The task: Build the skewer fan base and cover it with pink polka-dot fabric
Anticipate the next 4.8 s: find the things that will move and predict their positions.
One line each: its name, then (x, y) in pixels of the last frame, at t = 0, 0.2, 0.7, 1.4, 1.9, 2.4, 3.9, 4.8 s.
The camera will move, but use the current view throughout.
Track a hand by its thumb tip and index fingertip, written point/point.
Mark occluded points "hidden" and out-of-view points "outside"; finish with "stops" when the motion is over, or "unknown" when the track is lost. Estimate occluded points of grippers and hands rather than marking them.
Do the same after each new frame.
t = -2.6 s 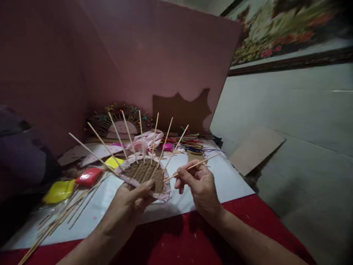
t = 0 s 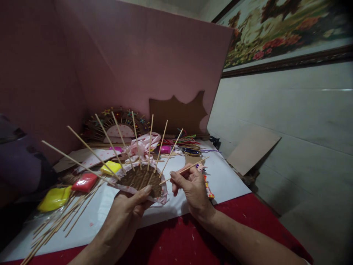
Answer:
wooden skewer: (184, 171) (184, 171) (182, 170) (182, 169) (182, 169) (182, 170) (182, 168) (179, 162)
left hand: (153, 184)/(150, 196) (155, 184)/(155, 187) (156, 185)/(153, 192) (157, 186)/(157, 179) (157, 187)/(153, 173) (157, 187)/(159, 186) (156, 186)/(151, 194) (153, 184)/(151, 186)

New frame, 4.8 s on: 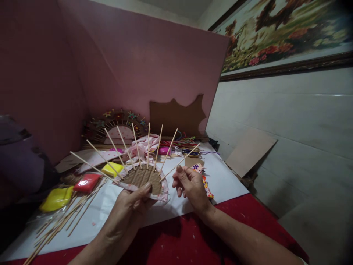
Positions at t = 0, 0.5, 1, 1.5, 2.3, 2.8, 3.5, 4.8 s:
semicircular cardboard fan base with skewers: (141, 180) (127, 175) (106, 181) (90, 169) (140, 177) (143, 179) stops
wooden skewer: (180, 162) (173, 147) (166, 163) (147, 119) (177, 159) (180, 160) (179, 160) (179, 163)
left hand: (155, 184)/(153, 185) (138, 179)/(136, 175) (112, 190)/(111, 187) (101, 174)/(98, 176) (155, 182)/(153, 185) (156, 186)/(153, 196) (155, 185)/(154, 195) (156, 188)/(156, 197)
right hand: (176, 167)/(175, 178) (151, 185)/(153, 186) unknown

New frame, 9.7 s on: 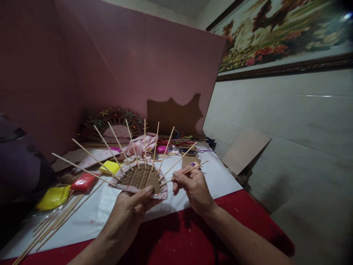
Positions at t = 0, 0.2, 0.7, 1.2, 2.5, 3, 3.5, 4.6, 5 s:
semicircular cardboard fan base with skewers: (140, 179) (140, 179) (140, 179) (139, 180) (142, 177) (148, 172) (147, 175) stops
wooden skewer: (184, 173) (183, 173) (184, 172) (184, 173) (187, 171) (191, 167) (189, 168) stops
left hand: (154, 186)/(154, 194) (154, 186)/(154, 195) (155, 185)/(155, 195) (155, 185)/(153, 195) (156, 184)/(156, 184) (162, 179)/(161, 182) (161, 181)/(159, 186) stops
right hand: (175, 172)/(178, 177) (175, 172)/(178, 176) (175, 174)/(180, 176) (174, 174)/(179, 177) (176, 173)/(178, 176) (181, 168)/(184, 171) (179, 169)/(183, 172) stops

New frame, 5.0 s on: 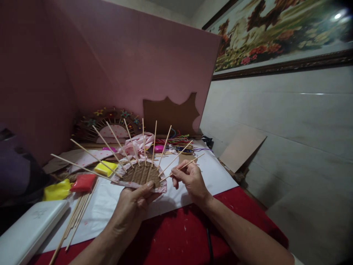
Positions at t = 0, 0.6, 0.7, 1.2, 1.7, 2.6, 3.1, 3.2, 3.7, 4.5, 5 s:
semicircular cardboard fan base with skewers: (140, 175) (139, 173) (139, 173) (141, 175) (130, 169) (125, 169) (130, 171) (130, 171) (132, 172) (136, 173) (136, 172)
wooden skewer: (175, 158) (173, 153) (174, 153) (176, 156) (164, 145) (160, 146) (165, 150) (165, 149) (168, 151) (171, 153) (171, 153)
wooden skewer: (182, 167) (180, 164) (180, 164) (183, 166) (172, 154) (167, 154) (172, 160) (173, 159) (174, 162) (178, 163) (178, 163)
floral-patterned hot glue gun: (189, 164) (189, 164) (189, 164) (189, 164) (189, 164) (205, 169) (191, 181) (191, 183) (188, 187) (186, 187) (187, 191)
left hand: (156, 183)/(153, 188) (154, 179)/(152, 185) (154, 179)/(152, 186) (155, 180)/(154, 187) (146, 175)/(144, 178) (142, 174)/(138, 179) (145, 175)/(145, 184) (146, 175)/(146, 184) (147, 177)/(149, 184) (149, 179)/(153, 183) (149, 178)/(154, 179)
right hand: (173, 169)/(177, 172) (181, 164)/(175, 168) (176, 167)/(174, 171) (171, 170)/(175, 174) (198, 150)/(196, 158) (200, 182)/(203, 182) (186, 205)/(185, 194) (186, 206)/(187, 194) (182, 202)/(179, 194) (179, 202)/(170, 188) (179, 207)/(172, 196)

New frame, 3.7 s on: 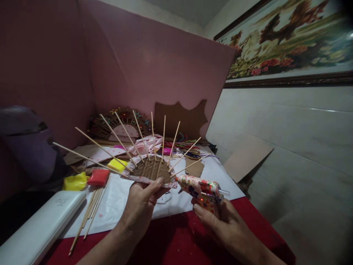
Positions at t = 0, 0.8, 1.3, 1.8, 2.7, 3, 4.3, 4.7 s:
floral-patterned hot glue gun: (203, 191) (203, 190) (203, 194) (203, 195) (206, 193) (203, 196) stops
right hand: (197, 204)/(191, 197) (195, 203)/(185, 189) (196, 208)/(186, 198) (196, 210)/(187, 192) (198, 209)/(188, 192) (195, 212)/(187, 196) (194, 209)/(185, 194) (193, 212)/(183, 191)

